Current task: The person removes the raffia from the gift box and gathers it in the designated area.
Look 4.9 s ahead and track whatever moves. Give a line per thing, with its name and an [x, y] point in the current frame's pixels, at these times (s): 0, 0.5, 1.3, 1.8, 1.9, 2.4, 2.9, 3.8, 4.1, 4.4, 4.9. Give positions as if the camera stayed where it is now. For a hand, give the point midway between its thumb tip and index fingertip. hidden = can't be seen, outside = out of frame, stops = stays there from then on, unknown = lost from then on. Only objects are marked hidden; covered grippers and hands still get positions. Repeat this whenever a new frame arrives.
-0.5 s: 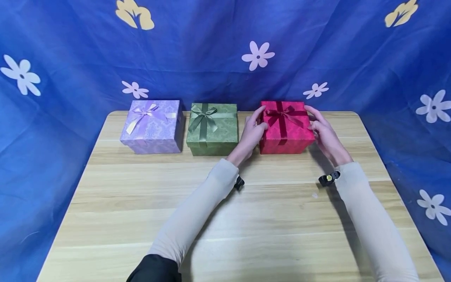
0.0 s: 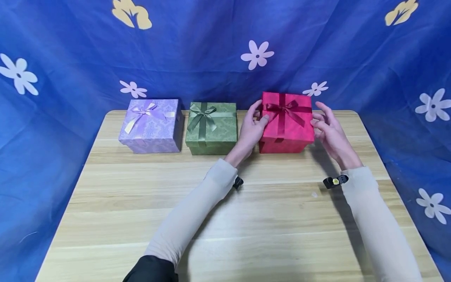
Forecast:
red gift box lid with bow: [288, 116] [290, 121] [300, 130] [311, 141] [313, 149] [302, 166] [293, 171] [287, 173] stops
left hand: [253, 107] [254, 113] [261, 130] [264, 138] [265, 140] [267, 164] [262, 174] [258, 174] [253, 158] [255, 143] [258, 129]
right hand: [303, 112] [303, 127] [313, 134] [318, 152] [319, 156] [321, 163] [307, 174] [299, 172] [304, 147] [294, 124] [268, 114]

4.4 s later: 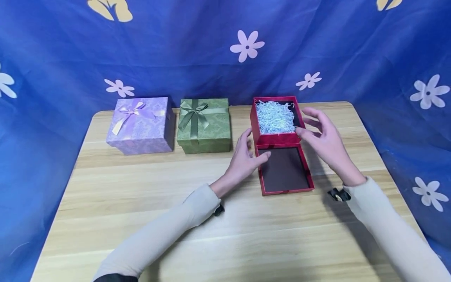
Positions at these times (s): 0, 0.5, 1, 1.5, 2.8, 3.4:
bunch of light blue raffia: [275, 118] [275, 118] [269, 116] [269, 116] [281, 109] [322, 81]
left hand: [249, 139] [252, 125] [253, 119] stops
right hand: [288, 118] [262, 109] [255, 113] [250, 115] [265, 101] [305, 74]

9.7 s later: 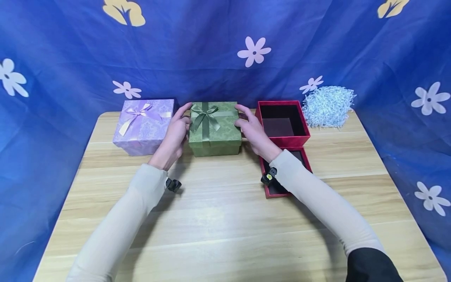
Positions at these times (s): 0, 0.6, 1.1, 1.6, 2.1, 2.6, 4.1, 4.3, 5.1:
green gift box lid with bow: [215, 122] [215, 115] [217, 107] [216, 108] [221, 131] [221, 148] [220, 172] stops
left hand: [177, 111] [174, 106] [178, 110] [175, 113] [175, 121] [178, 151] [184, 178] [184, 178] [179, 145]
right hand: [223, 113] [226, 105] [231, 106] [236, 109] [239, 126] [240, 146] [230, 172] [229, 171] [219, 122]

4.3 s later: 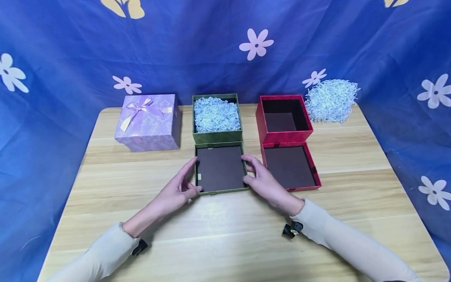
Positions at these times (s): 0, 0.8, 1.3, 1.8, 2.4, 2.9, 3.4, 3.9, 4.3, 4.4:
bunch of light blue raffia: [216, 115] [216, 115] [216, 115] [201, 112] [203, 118] [204, 119] [208, 113] [219, 101] [237, 94] hidden
left hand: [186, 174] [180, 141] [183, 125] [187, 120] [188, 120] [188, 121] [187, 122] [188, 119] [190, 115] unknown
right hand: [231, 167] [220, 117] [194, 109] [188, 113] [188, 117] [191, 112] [196, 99] [209, 84] [228, 75] unknown

